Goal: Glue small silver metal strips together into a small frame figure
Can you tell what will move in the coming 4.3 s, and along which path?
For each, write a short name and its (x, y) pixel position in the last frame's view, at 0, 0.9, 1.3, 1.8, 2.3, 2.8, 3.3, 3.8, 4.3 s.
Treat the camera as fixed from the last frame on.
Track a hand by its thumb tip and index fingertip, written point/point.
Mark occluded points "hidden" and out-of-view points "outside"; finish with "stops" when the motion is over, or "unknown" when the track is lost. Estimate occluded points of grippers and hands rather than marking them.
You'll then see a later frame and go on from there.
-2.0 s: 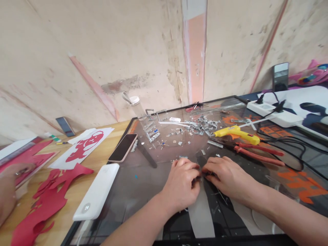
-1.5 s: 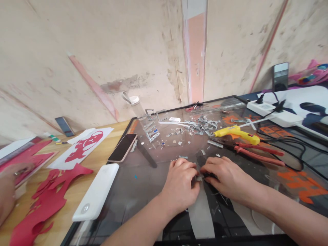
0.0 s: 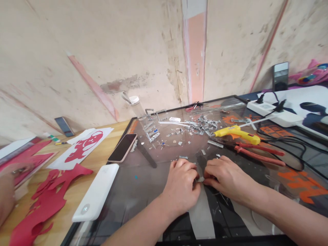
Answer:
panel of joined silver metal strips: (196, 180) (195, 179) (195, 179) (191, 181) (191, 179) (190, 180) (190, 179) (188, 177) (189, 175)
short silver metal strip: (201, 179) (206, 177) (206, 176) stops
left hand: (197, 182)/(200, 183) (198, 177)/(202, 177) (199, 183)/(200, 177) (189, 187)/(188, 180) (187, 184)/(189, 180) (187, 186)/(189, 180) (187, 184)/(189, 180) (186, 181)/(188, 178) (190, 181)/(191, 176)
right hand: (206, 178)/(210, 181) (210, 176)/(210, 178) (212, 173)/(210, 174) (205, 177)/(201, 179) (209, 165)/(204, 165) (216, 156)/(214, 161) (207, 153)/(202, 155) (205, 152)/(202, 155) (204, 159)/(195, 154)

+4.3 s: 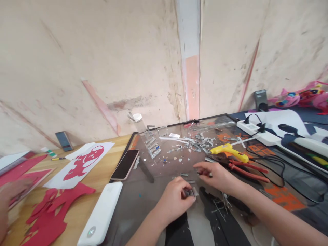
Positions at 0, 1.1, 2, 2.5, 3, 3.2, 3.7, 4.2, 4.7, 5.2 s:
yellow hot glue gun: (229, 150) (229, 150) (229, 150) (229, 150) (228, 150) (227, 150) (226, 150) (232, 135) (228, 147) (216, 162)
panel of joined silver metal strips: (191, 193) (189, 182) (193, 200) stops
small silver metal piece: hidden hidden hidden hidden hidden hidden hidden (179, 157) (186, 168) (187, 169)
left hand: (192, 198)/(193, 193) (192, 190)/(194, 182) (194, 205)/(193, 201) (192, 204)/(192, 201) (187, 191)/(189, 186) (176, 176)/(180, 176) (179, 161)/(184, 162) (180, 159)/(181, 157) (188, 171)/(187, 165) (191, 174)/(187, 167)
right hand: (203, 176)/(195, 171) (199, 180)/(191, 180) (203, 174)/(201, 176) (221, 154)/(218, 155) unknown

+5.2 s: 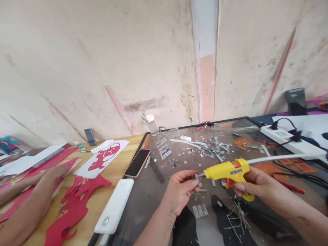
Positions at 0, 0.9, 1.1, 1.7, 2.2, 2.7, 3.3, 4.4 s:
yellow hot glue gun: (232, 172) (231, 171) (230, 172) (238, 167) (241, 171) (238, 168) (229, 168) (228, 170)
panel of joined silver metal strips: (200, 210) (200, 210) (200, 210) (200, 210) (204, 207) (202, 179) (198, 177) (196, 177)
small silver metal piece: (197, 176) (196, 176) (196, 177) (191, 182) hidden hidden hidden hidden
left hand: (201, 182)/(197, 173) (198, 178)/(197, 172) (198, 177)/(197, 172) (193, 180)/(195, 180) (206, 213)/(203, 206) (204, 179)/(202, 173) (204, 183)/(199, 174) (201, 184)/(198, 174)
right hand: (233, 184)/(230, 181) (234, 185)/(227, 176) (233, 186)/(226, 176) (242, 179)/(236, 175) (243, 182)/(238, 178) (240, 179)/(235, 179) (233, 180)/(228, 180) (233, 183)/(228, 183)

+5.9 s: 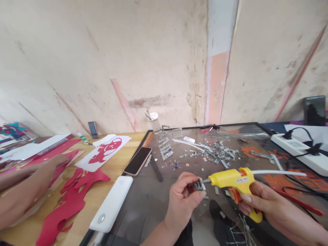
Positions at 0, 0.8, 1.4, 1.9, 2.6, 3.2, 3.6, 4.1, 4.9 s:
yellow hot glue gun: (236, 181) (236, 182) (236, 181) (240, 180) (247, 182) (243, 186) (238, 180) (235, 181) (235, 182)
right hand: (240, 193)/(234, 195) (240, 194)/(236, 200) (240, 192)/(237, 199) (243, 194)/(235, 192) (247, 198)/(238, 187) (246, 202)/(237, 191) (241, 191)/(237, 196) (237, 193)/(233, 197) (238, 193)/(235, 199)

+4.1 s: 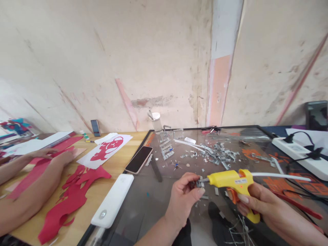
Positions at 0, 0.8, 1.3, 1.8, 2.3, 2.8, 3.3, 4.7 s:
yellow hot glue gun: (235, 182) (235, 182) (236, 182) (237, 182) (241, 180) (239, 181) (240, 180) (242, 185)
right hand: (237, 193)/(233, 197) (238, 192)/(235, 199) (238, 194)/(234, 198) (239, 195)/(235, 200) (242, 192)/(238, 197) (241, 194)/(237, 199) (241, 191)/(237, 197) (242, 198)/(236, 188)

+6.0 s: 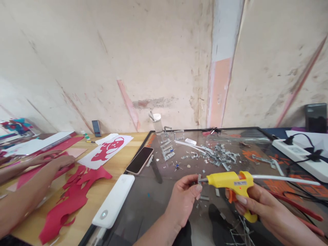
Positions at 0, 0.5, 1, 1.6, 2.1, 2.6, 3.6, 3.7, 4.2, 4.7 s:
yellow hot glue gun: (235, 182) (246, 182) (248, 184) (249, 184) (249, 184) (249, 184) (265, 171) (266, 170) (260, 176) (272, 182)
left hand: (203, 187)/(200, 178) (205, 190)/(202, 180) (207, 191)/(204, 181) (207, 192)/(204, 181) (207, 191)/(204, 181) (206, 191)/(204, 180) (200, 182)/(199, 176) (199, 182)/(198, 175) (198, 183)/(200, 178) (199, 187)/(202, 179)
right hand: (235, 193)/(234, 197) (244, 195)/(237, 187) (248, 199)/(242, 188) (248, 197)/(243, 189) (248, 197)/(241, 187) (247, 198)/(241, 187) unknown

